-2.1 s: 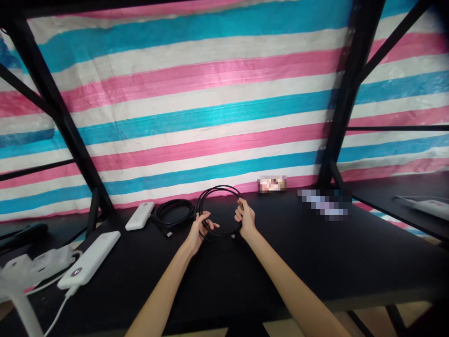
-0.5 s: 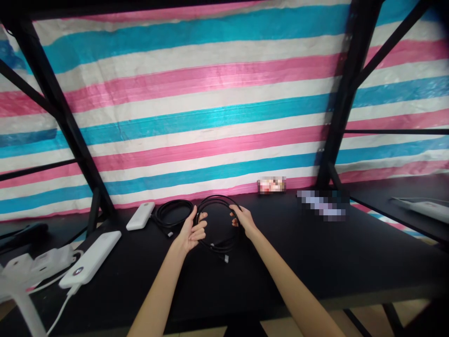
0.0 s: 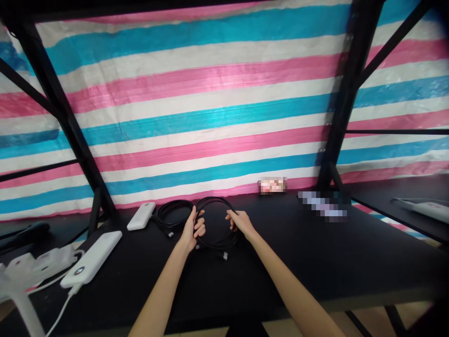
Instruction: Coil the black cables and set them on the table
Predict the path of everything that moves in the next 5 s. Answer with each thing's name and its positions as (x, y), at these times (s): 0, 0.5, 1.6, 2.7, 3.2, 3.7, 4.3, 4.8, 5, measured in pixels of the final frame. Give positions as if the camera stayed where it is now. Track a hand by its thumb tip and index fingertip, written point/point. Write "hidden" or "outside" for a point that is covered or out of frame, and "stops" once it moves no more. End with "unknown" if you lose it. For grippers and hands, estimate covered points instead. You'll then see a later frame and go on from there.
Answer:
coiled black cable: (216, 223) (217, 227) (218, 230) (222, 211) (219, 208) (218, 208) (216, 217) (216, 221) (216, 222)
left hand: (196, 205)/(205, 213) (201, 207)/(209, 212) (202, 209)/(207, 215) (214, 215)/(212, 217) (209, 219)/(203, 217) (210, 213)/(205, 214) (204, 210)/(204, 219) (206, 214)/(204, 221) (205, 214)/(204, 221)
right hand: (227, 212)/(227, 218) (222, 215)/(228, 207) (226, 215)/(228, 217) (237, 205)/(240, 205) (235, 203)/(240, 202) (234, 202)/(238, 202) (229, 204)/(229, 204) stops

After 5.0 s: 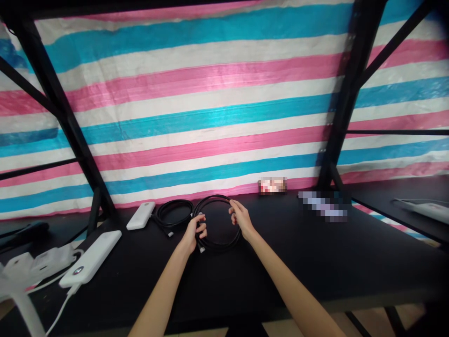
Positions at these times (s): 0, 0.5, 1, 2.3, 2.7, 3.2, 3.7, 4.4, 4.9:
coiled black cable: (216, 222) (217, 223) (215, 225) (218, 233) (207, 217) (209, 216) (214, 216) stops
left hand: (205, 213)/(204, 221) (204, 212)/(205, 219) (203, 214)/(200, 222) (205, 211)/(204, 218) (190, 207)/(188, 215) (201, 209)/(193, 219) (206, 217)/(205, 223) stops
right hand: (230, 201)/(228, 201) (230, 201)/(227, 202) (223, 212)/(223, 212) (226, 204)/(228, 211) (217, 217)/(215, 215) (221, 216)/(218, 222) (227, 212)/(225, 216) stops

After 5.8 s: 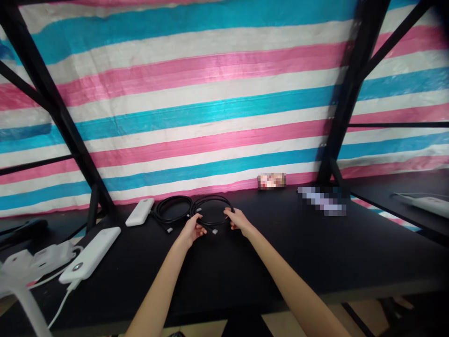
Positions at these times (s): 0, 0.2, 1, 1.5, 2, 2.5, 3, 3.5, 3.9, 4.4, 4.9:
coiled black cable: (213, 211) (213, 212) (220, 205) stops
left hand: (202, 216)/(200, 220) (203, 216)/(201, 219) (212, 216)/(209, 215) (191, 217)/(187, 208) (183, 218)/(185, 216) (183, 213)/(184, 211) (185, 218)/(185, 216) (185, 216)/(186, 213) (185, 212)/(187, 209) (190, 208)/(192, 205) (197, 210)/(198, 207)
right hand: (224, 212)/(224, 211) (225, 210)/(226, 212) (232, 205)/(234, 200) (234, 206)/(237, 198) (234, 207)/(233, 202) (233, 208)/(231, 203) (230, 210)/(228, 206) (229, 212)/(226, 208) (228, 212)/(225, 209) (225, 217)/(221, 215) (222, 217)/(222, 212)

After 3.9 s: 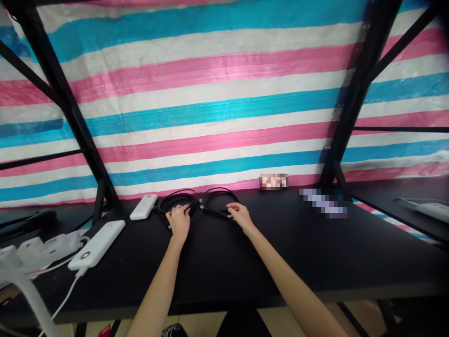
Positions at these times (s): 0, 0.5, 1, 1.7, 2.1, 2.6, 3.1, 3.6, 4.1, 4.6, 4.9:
coiled black cable: (179, 203) (183, 200) (183, 201) (176, 202) (174, 195) (180, 196) (187, 204) (192, 206) stops
left hand: (187, 208)/(189, 206) (193, 205)/(195, 202) (199, 207)/(200, 204) (184, 202)/(184, 204) (186, 202)/(186, 200) (197, 202)/(197, 201) (211, 213)/(212, 213) (217, 218)/(215, 227) stops
right hand: (230, 210)/(226, 207) (226, 215)/(222, 213) (224, 215)/(223, 210) (223, 217)/(222, 212) (220, 220)/(218, 213) (219, 219)/(216, 214) (215, 210)/(211, 208) stops

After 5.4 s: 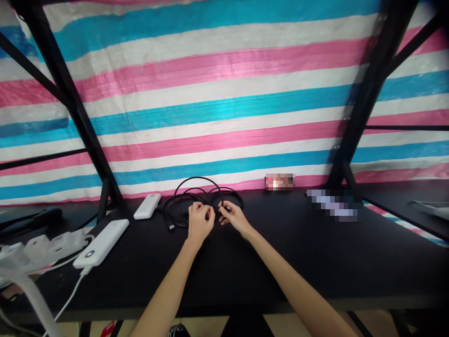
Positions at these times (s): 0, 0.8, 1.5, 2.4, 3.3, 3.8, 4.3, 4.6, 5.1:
coiled black cable: (197, 199) (205, 198) (210, 194) (202, 200) (213, 193) (203, 208) (206, 218) (205, 221) (207, 223)
left hand: (211, 209)/(213, 213) (176, 200)/(185, 193) (185, 200)/(191, 194) (219, 219)/(216, 207) (178, 197)/(177, 194) unknown
right hand: (219, 208)/(219, 207) (225, 203)/(226, 203) (232, 197)/(232, 196) (225, 203)/(225, 202) (243, 194)/(242, 191) (224, 204)/(221, 199) (219, 215)/(221, 198) (217, 216)/(215, 200) (218, 215)/(212, 207)

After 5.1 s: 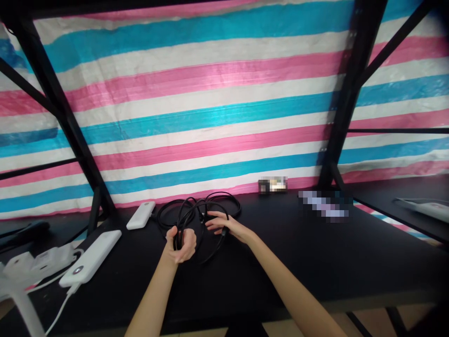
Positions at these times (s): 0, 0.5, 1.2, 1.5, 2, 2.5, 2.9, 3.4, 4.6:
left hand: (171, 229)/(173, 257) (182, 220)/(180, 246) (174, 221)/(169, 243) (177, 214)/(174, 236) (182, 209)/(180, 229) (183, 209)/(178, 228) (188, 207)/(184, 227) (185, 208)/(180, 223) (174, 229)/(168, 250)
right hand: (212, 222)/(207, 213) (212, 226)/(209, 213) (211, 226)/(211, 217) (210, 223)/(214, 224) (212, 218)/(217, 224) (213, 218)/(216, 224) (214, 220)/(216, 226) (216, 212)/(217, 221) (212, 221)/(213, 217)

